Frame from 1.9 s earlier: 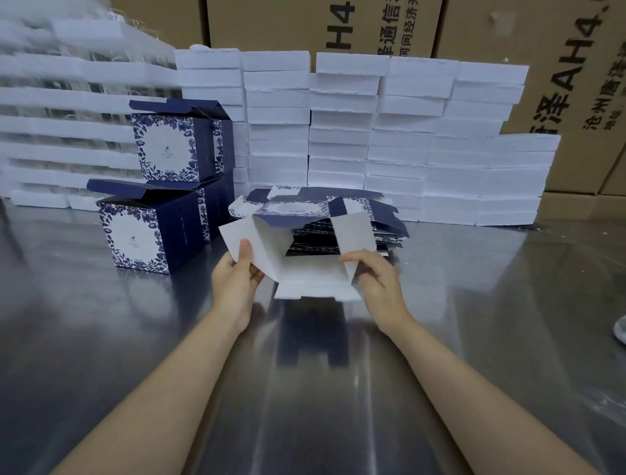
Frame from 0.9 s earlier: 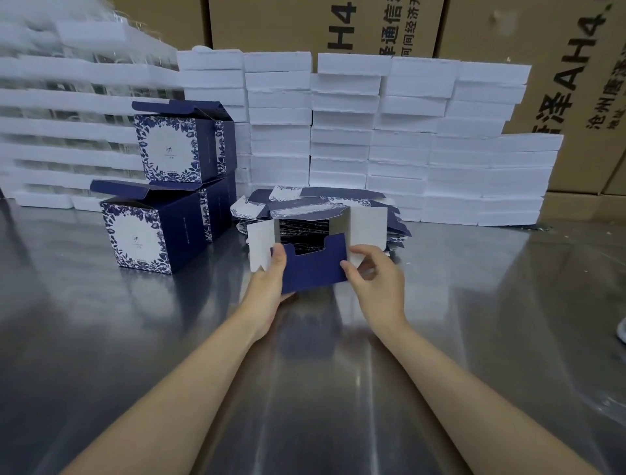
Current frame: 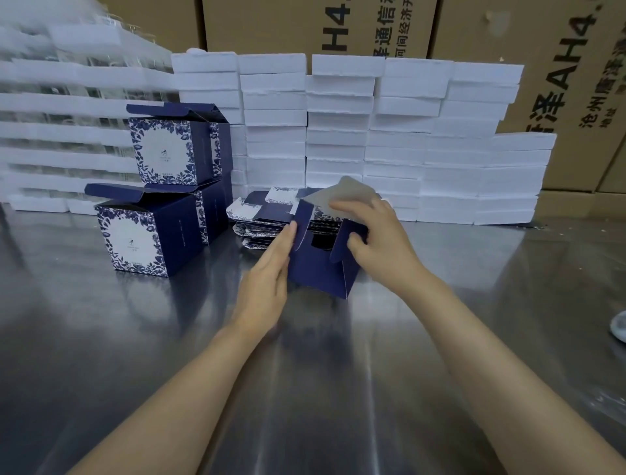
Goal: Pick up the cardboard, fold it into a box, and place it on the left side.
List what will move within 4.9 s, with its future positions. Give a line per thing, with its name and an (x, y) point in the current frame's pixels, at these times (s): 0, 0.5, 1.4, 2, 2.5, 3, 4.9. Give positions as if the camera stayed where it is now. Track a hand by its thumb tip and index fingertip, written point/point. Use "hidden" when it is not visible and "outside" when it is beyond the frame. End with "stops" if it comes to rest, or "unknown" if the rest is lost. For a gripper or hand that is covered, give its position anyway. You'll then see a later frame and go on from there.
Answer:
navy floral cardboard box: (326, 245) (329, 249) (335, 247) (340, 246) (341, 245) (313, 237) (318, 246)
left hand: (283, 261)/(294, 221) (303, 285)/(313, 238) (306, 275)/(316, 239) (323, 277)/(314, 235) (323, 273)/(307, 228) (300, 257)/(264, 219) (262, 232)/(264, 241)
right hand: (358, 235)/(330, 204) (352, 232)/(339, 196) (352, 231)/(334, 227) (341, 245)/(335, 187) (363, 210)/(354, 185) (347, 186)/(351, 219) (354, 267)/(344, 253)

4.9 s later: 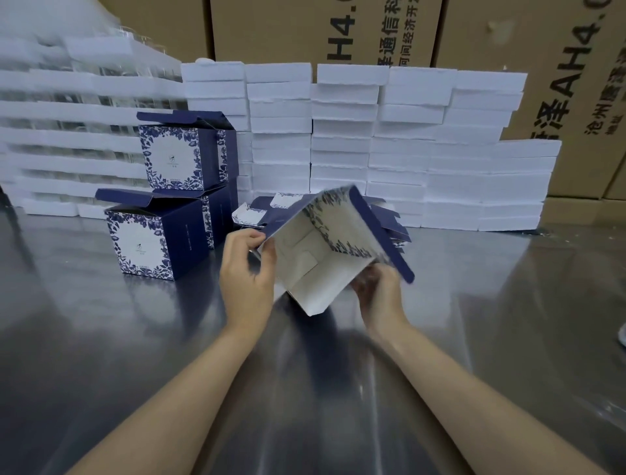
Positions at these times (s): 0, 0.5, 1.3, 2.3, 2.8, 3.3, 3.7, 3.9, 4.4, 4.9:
navy floral cardboard box: (323, 250) (317, 244) (305, 243) (327, 283) (329, 282) (331, 280) (335, 282) (334, 284) (339, 302) (354, 316)
left hand: (268, 235)/(270, 244) (258, 238)/(266, 244) (261, 264)/(270, 268) (298, 251)/(299, 223) (298, 243)/(300, 223) (294, 240)/(294, 241) (295, 244)/(284, 219) (264, 240)/(237, 218) (304, 264)/(305, 212) (323, 257)/(332, 280)
right hand: (359, 271)/(348, 257) (369, 246)/(360, 241) (344, 244)/(351, 227) (364, 250)/(373, 254) (360, 252)/(353, 257) (359, 238)/(359, 249) (380, 229)/(394, 194) (393, 221)/(379, 206) (405, 206)/(381, 189) (418, 212)/(383, 231)

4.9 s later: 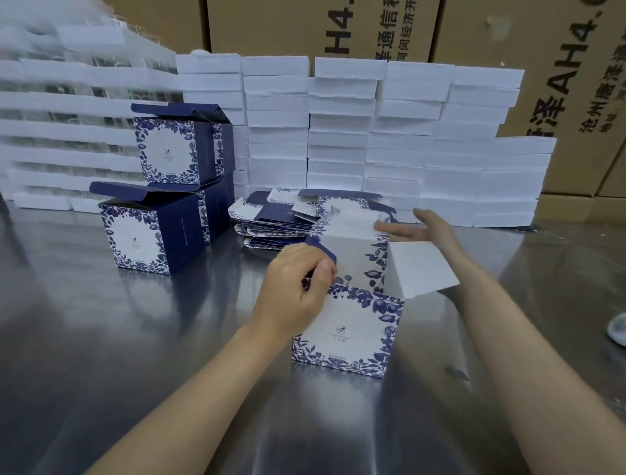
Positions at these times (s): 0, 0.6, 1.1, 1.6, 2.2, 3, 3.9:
navy floral cardboard box: (350, 311) (347, 302) (346, 291) (342, 286) (340, 284) (346, 274) (342, 275)
left hand: (319, 252)/(328, 276) (315, 252)/(316, 276) (315, 246)/(322, 229) (310, 249)/(292, 219) (327, 252)/(320, 236) (335, 234)/(327, 240) (328, 221)/(332, 219)
right hand: (414, 208)/(379, 227) (390, 254)/(363, 265) (359, 233)/(356, 211) (374, 224)/(354, 231) (345, 270)/(334, 242) (356, 244)/(354, 232) (344, 220)/(338, 225)

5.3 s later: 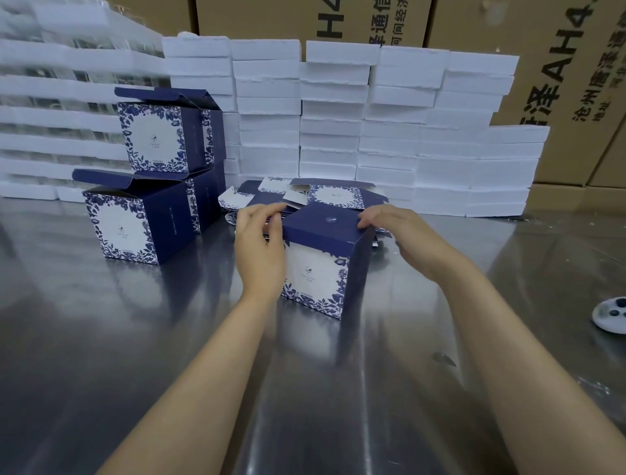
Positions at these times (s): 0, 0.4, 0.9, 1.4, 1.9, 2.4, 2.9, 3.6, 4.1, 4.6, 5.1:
navy floral cardboard box: (325, 260) (315, 267) (318, 269) (334, 274) (334, 272) (330, 255) (271, 186) (88, 110) (83, 103) (76, 114) (129, 152)
left hand: (273, 214)/(286, 202) (293, 207)/(301, 209) (291, 226)/(297, 204) (306, 228)/(314, 206) (297, 227)/(321, 232) (358, 278)/(354, 233) (296, 224)/(254, 170) (115, 108)/(36, 65) (105, 104)/(22, 42) (106, 115)/(30, 58) (163, 154)/(97, 110)
right hand: (364, 218)/(357, 226) (348, 243)/(342, 212) (356, 234)/(359, 227) (374, 223)/(381, 231) (318, 229)/(343, 252) (377, 222)/(359, 230) (377, 243)/(399, 221) (346, 256)/(340, 234) unknown

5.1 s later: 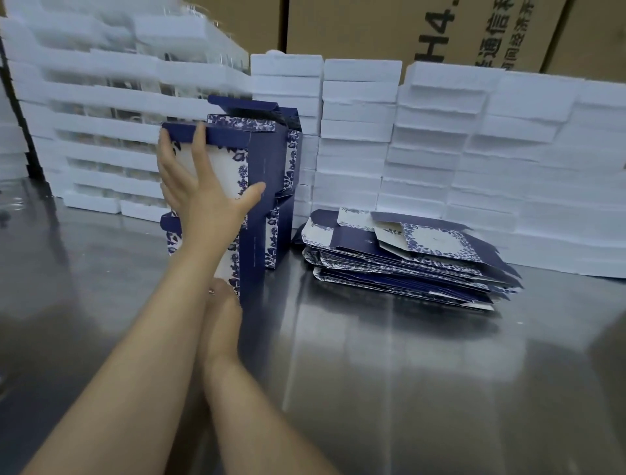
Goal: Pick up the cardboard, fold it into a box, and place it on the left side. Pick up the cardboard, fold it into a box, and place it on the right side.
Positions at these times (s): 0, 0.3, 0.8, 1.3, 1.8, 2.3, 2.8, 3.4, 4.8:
navy floral cardboard box: (220, 176) (229, 166) (227, 171) stops
navy floral cardboard box: (438, 243) (438, 243) (438, 243) (438, 243) (466, 228) (539, 240) (427, 371) (416, 379) (582, 350)
left hand: (261, 182)/(199, 127) (272, 188)/(210, 151) (405, 315)/(397, 297) (480, 315)/(469, 290) (458, 302)/(444, 281) (460, 305)/(447, 296) (360, 299)/(401, 325) (423, 357)/(388, 324) outside/(549, 404)
right hand: (200, 298)/(197, 307) (222, 324)/(209, 306) unknown

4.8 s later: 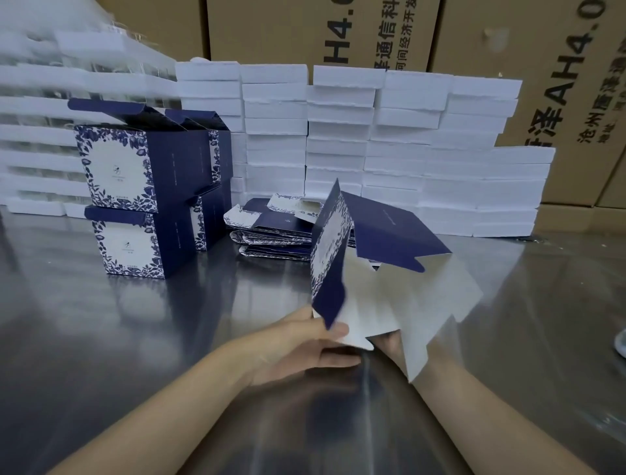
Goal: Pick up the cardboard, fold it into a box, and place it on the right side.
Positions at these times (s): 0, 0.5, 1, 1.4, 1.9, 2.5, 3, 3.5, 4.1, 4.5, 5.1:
navy floral cardboard box: (377, 269) (318, 195) (327, 252) (312, 272) (311, 259) (326, 262) (328, 258) (335, 258) (334, 252) stops
left hand: (356, 340)/(364, 310) (253, 252)/(264, 241) (279, 268)/(280, 275) (253, 254)/(266, 259) (249, 251)/(265, 253) (289, 280)/(283, 235) (308, 286)/(304, 238) (310, 296)/(307, 247) (299, 285)/(306, 248) (305, 286)/(306, 249) (312, 281)/(303, 239)

